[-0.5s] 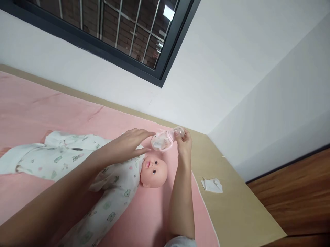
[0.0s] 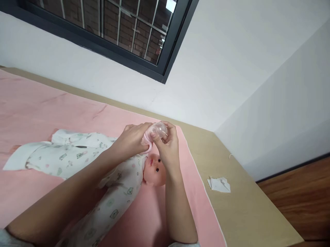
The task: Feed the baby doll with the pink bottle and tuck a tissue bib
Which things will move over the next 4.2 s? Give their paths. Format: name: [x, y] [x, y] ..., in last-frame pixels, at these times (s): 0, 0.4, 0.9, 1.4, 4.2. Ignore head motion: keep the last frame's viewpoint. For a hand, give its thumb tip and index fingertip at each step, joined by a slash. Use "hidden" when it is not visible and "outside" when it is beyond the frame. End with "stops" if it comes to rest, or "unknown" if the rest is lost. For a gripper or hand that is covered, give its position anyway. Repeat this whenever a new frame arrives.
pink baby bottle: [148, 138] [142, 136] [140, 142] [141, 136] [118, 125]
clear bottle cap: [160, 130] [156, 135] [155, 142] [170, 132] [179, 146]
left hand: [145, 142]/[155, 129] [137, 139]/[147, 131] [136, 144]/[146, 138] [134, 143]/[143, 133] [117, 119]/[114, 109]
right hand: [152, 132]/[160, 123] [149, 138]/[153, 127] [149, 145]/[151, 133] [167, 135]/[170, 124] [186, 142]/[183, 140]

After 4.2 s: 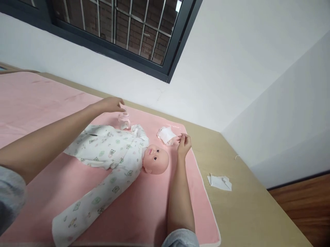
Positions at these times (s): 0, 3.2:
left hand: [124, 113]/[121, 105] [128, 118]/[127, 109]

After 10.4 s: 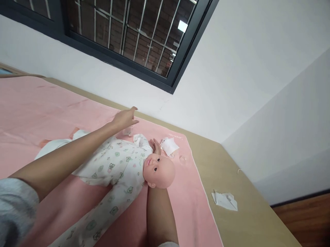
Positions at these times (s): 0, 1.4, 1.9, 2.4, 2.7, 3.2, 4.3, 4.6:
baby doll in white pajamas: [111, 163] [116, 175] [116, 176] [117, 170] stops
white tissue: [170, 146] [170, 146] [170, 146] [170, 146] [170, 147] [171, 149] [154, 143] [149, 141]
left hand: [138, 121]/[137, 110] [177, 154]/[169, 165] [178, 163]/[168, 172] [178, 153]/[170, 156] [173, 147]/[166, 151] [160, 151]/[162, 141] [156, 145]/[157, 141] [150, 140]/[154, 137]

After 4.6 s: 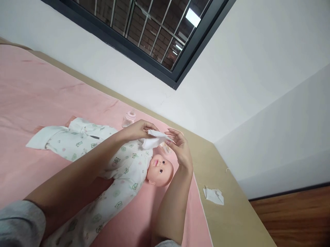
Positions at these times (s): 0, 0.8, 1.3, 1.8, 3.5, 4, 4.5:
white tissue: [157, 139] [162, 140] [169, 141] [158, 164] hidden [162, 158] [162, 160]
left hand: [156, 137]/[159, 134] [159, 147]/[152, 145] [163, 139]/[160, 140] [153, 161]/[147, 152] unknown
right hand: [165, 140]/[169, 129] [166, 135]/[166, 131] [164, 139]/[169, 126] [173, 144]/[172, 138] [164, 148]/[161, 149] stops

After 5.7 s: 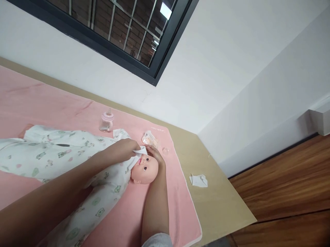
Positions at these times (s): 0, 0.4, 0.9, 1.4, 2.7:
white tissue: [138, 155] [137, 162] [137, 161] [136, 157] [131, 133]
left hand: [136, 153]/[131, 155] [136, 155]/[132, 157] [136, 156]/[134, 158] [135, 153]/[133, 154] [117, 130]/[120, 133]
right hand: [147, 147]/[145, 145] [147, 147]/[146, 145] [147, 147]/[146, 145] [148, 146]/[146, 145] [143, 130]/[144, 130]

